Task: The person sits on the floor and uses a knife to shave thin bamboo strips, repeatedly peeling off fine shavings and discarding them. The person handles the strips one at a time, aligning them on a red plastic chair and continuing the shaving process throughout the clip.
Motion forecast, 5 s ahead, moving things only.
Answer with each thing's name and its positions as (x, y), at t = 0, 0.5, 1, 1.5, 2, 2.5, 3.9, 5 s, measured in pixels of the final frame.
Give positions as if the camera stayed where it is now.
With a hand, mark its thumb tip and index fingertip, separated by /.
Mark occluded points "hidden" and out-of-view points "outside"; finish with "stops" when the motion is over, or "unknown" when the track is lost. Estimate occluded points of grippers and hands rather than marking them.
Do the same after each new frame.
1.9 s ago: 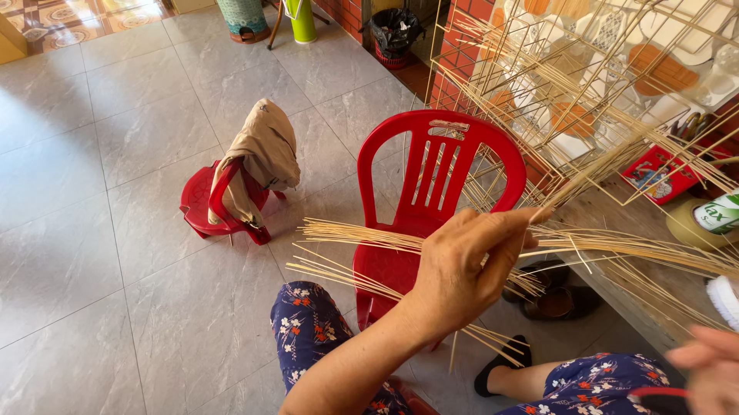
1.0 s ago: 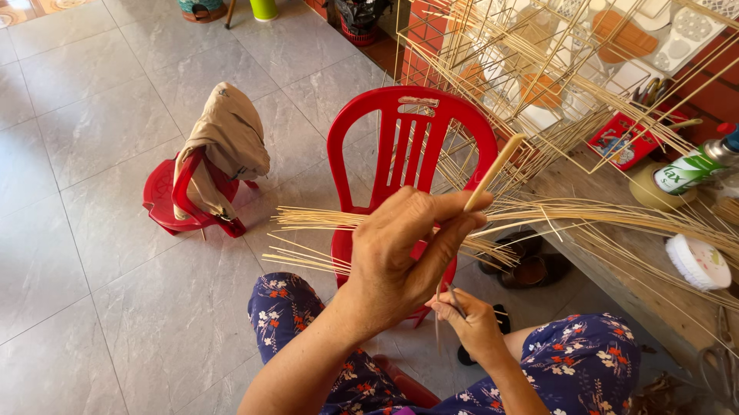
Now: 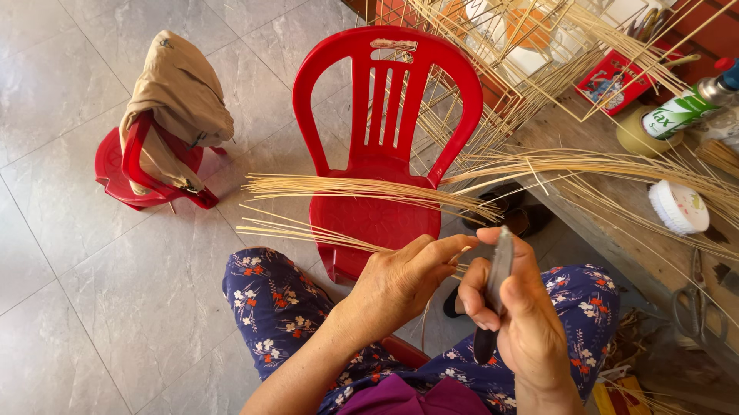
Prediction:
small knife with black handle: (493, 295) (475, 304) (472, 303) (468, 299) (463, 300) (457, 328) (446, 340) (450, 314)
thin bamboo strip: (457, 258) (457, 258) (455, 256) (452, 255) (447, 255) (441, 253) (308, 236) (427, 261)
left hand: (453, 272)/(465, 239) (450, 277)/(458, 238) (429, 267)/(455, 236) (427, 267)/(454, 240) (432, 263)/(421, 212) (439, 239)/(435, 228) (260, 174)/(271, 164) (426, 264)/(419, 252)
right hand: (517, 277)/(481, 235) (487, 289)/(470, 248) (483, 282)/(465, 245) (477, 275)/(461, 247) (464, 269)/(450, 246) (439, 272)/(427, 245) (421, 321)/(410, 312) (456, 288)/(440, 256)

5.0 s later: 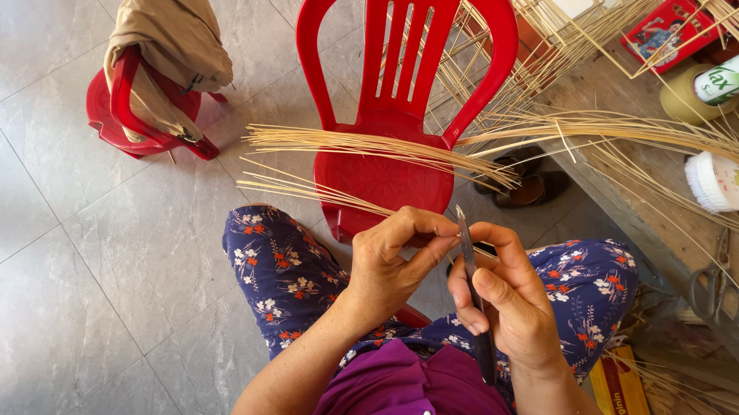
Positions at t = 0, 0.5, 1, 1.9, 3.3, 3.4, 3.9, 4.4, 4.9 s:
small knife with black handle: (476, 295) (478, 295) (478, 297) (472, 294) (470, 291) (463, 291) (443, 316) (451, 315) (458, 321)
thin bamboo strip: (455, 237) (454, 239) (454, 240) (452, 235) (440, 231) (448, 235) (393, 225) (308, 197) (175, 161)
left hand: (454, 240)/(448, 227) (453, 239)/(447, 228) (454, 240)/(447, 231) (448, 239)/(446, 229) (437, 240)/(438, 210) (445, 236)/(449, 220) (371, 162)/(369, 161) (125, 107)/(148, 115) outside/(29, 112)
right hand: (486, 268)/(468, 231) (490, 268)/(470, 230) (489, 270)/(470, 231) (480, 264)/(463, 228) (472, 252)/(453, 223) (463, 251)/(445, 224) (409, 276)/(404, 267) (422, 282)/(421, 276) (427, 284)/(427, 280)

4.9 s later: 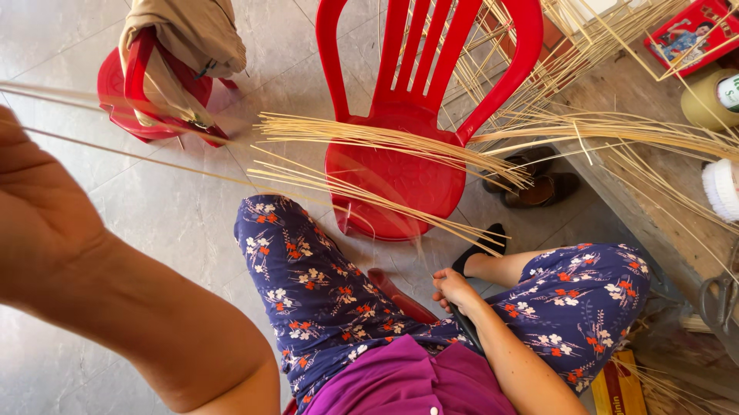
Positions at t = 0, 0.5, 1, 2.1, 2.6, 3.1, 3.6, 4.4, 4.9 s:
small knife with black handle: (462, 319) (476, 260) (445, 212) (418, 195) (422, 188) (459, 189) (450, 253) (507, 279) (498, 296)
thin bamboo strip: (196, 144) (218, 107) (209, 124) (380, 205) hidden hidden hidden hidden hidden
thin bamboo strip: hidden hidden hidden hidden (390, 187) (377, 148) (344, 176) (473, 221) (479, 238)
left hand: (16, 86)/(53, 86) (31, 58)/(64, 43) outside/(9, 35) (396, 231)/(388, 219) (395, 230)/(389, 216) (391, 215)/(385, 213) (334, 158)/(345, 133) (472, 231)/(488, 204) (476, 248)/(484, 221)
right hand: (432, 281)/(433, 276) (425, 270)/(447, 252) (406, 223)/(406, 227) (404, 201)/(410, 199) (407, 190)/(410, 191) (436, 182)/(432, 183) (425, 247)/(420, 246) (524, 265)/(499, 217) (514, 267)/(489, 228)

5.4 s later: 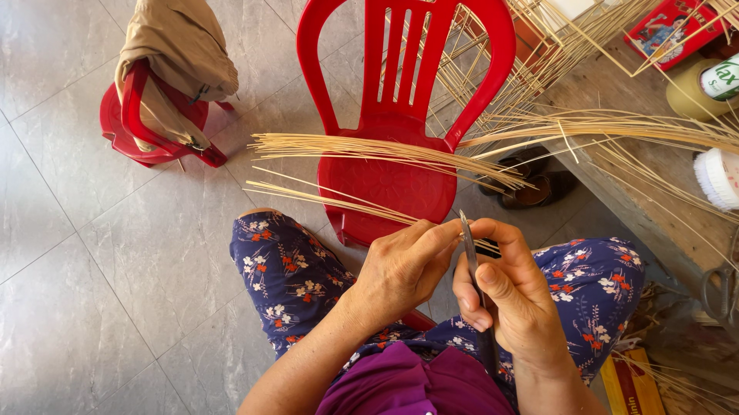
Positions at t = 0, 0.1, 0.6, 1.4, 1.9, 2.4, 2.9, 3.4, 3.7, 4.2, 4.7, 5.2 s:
small knife with black handle: (478, 293) (478, 291) (471, 286) (445, 308) (451, 301) (452, 309) (464, 310) (476, 293) (503, 280) (486, 279) (485, 286) (471, 280)
thin bamboo strip: (461, 236) (460, 236) (460, 236) (403, 223) (414, 197) (365, 169) (257, 154) (389, 207) (437, 225) (441, 228) (439, 233) (437, 223)
left hand: (449, 248)/(460, 218) (445, 245)/(460, 217) (451, 240)/(458, 223) (417, 166)/(406, 166) (424, 169)/(423, 162) (342, 110)/(353, 147) (177, 86)/(232, 124) (407, 192)/(418, 173) (444, 233)/(454, 205) (444, 237)/(455, 212) (444, 238)/(455, 226) (443, 236)/(449, 219)
right hand: (488, 264)/(467, 230) (487, 263)/(468, 229) (479, 252)/(464, 227) (410, 251)/(404, 244) (419, 245)/(412, 238) (411, 268)/(408, 264) (429, 280)/(430, 279) (462, 237)/(442, 221) (533, 266)/(507, 197) (507, 273)/(486, 212) (509, 281)/(487, 212) (479, 265)/(452, 219)

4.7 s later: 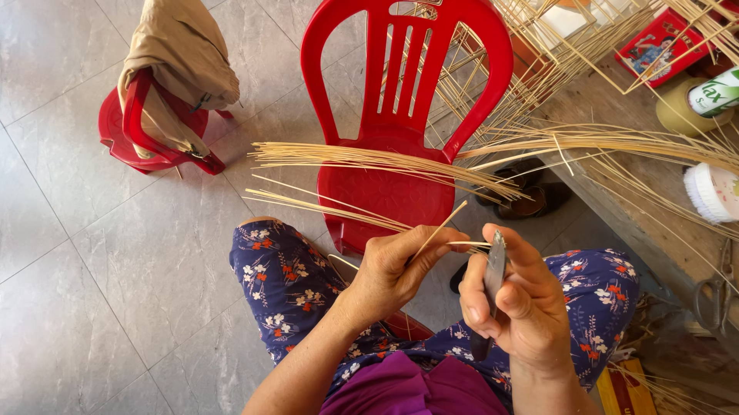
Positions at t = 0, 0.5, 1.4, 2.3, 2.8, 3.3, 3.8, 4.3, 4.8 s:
small knife with black handle: (490, 295) (475, 289) (475, 298) (469, 299) (466, 299) (466, 294) (480, 298) (471, 291) (441, 312)
thin bamboo strip: (445, 242) (442, 233) (447, 240) (442, 242) (445, 250) (445, 248) (455, 239) (444, 252) (396, 221)
left hand: (448, 247)/(460, 235) (448, 245)/(454, 229) (455, 245)/(459, 231) (455, 247)/(456, 228) (443, 242)/(450, 227) (440, 239)/(450, 226) (451, 239)/(454, 225) (451, 252)/(458, 217) (400, 176)/(397, 170)
right hand: (514, 291)/(492, 223) (483, 275)/(457, 228) (496, 274)/(477, 229) (489, 278)/(472, 231) (482, 274)/(467, 232) (480, 267)/(464, 231) (491, 270)/(474, 231) (468, 251)/(452, 228) (405, 257)/(397, 248)

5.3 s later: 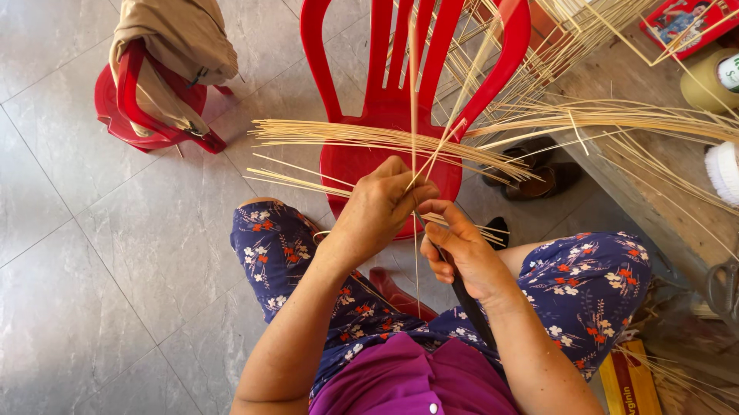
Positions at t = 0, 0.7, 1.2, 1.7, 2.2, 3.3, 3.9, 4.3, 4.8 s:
small knife with black handle: (464, 295) (456, 314) (472, 298) (445, 242) (395, 232) (428, 169) (450, 151) (417, 204) (432, 182)
thin bamboo strip: (413, 190) (343, 131) (247, 124) (315, 140) (282, 144) (361, 200) (362, 199) (369, 203) (372, 203)
thin bamboo strip: hidden hidden hidden hidden hidden hidden hidden (393, 201) (367, 159)
left hand: (428, 194)/(428, 189) (350, 101)/(360, 115) (214, 60)/(247, 85) (319, 110)/(340, 129) (264, 112)/(288, 130) (384, 206)/(377, 193) (383, 203)/(377, 195) (386, 219)/(379, 212) (388, 217)/(379, 208)
right hand: (431, 227)/(419, 213) (416, 264)/(411, 256) (441, 258)/(436, 260) (409, 265)/(433, 198) (375, 234)/(385, 235) (401, 166)/(411, 151) (432, 149)/(437, 140) (399, 203)/(405, 202) (412, 182)/(416, 177)

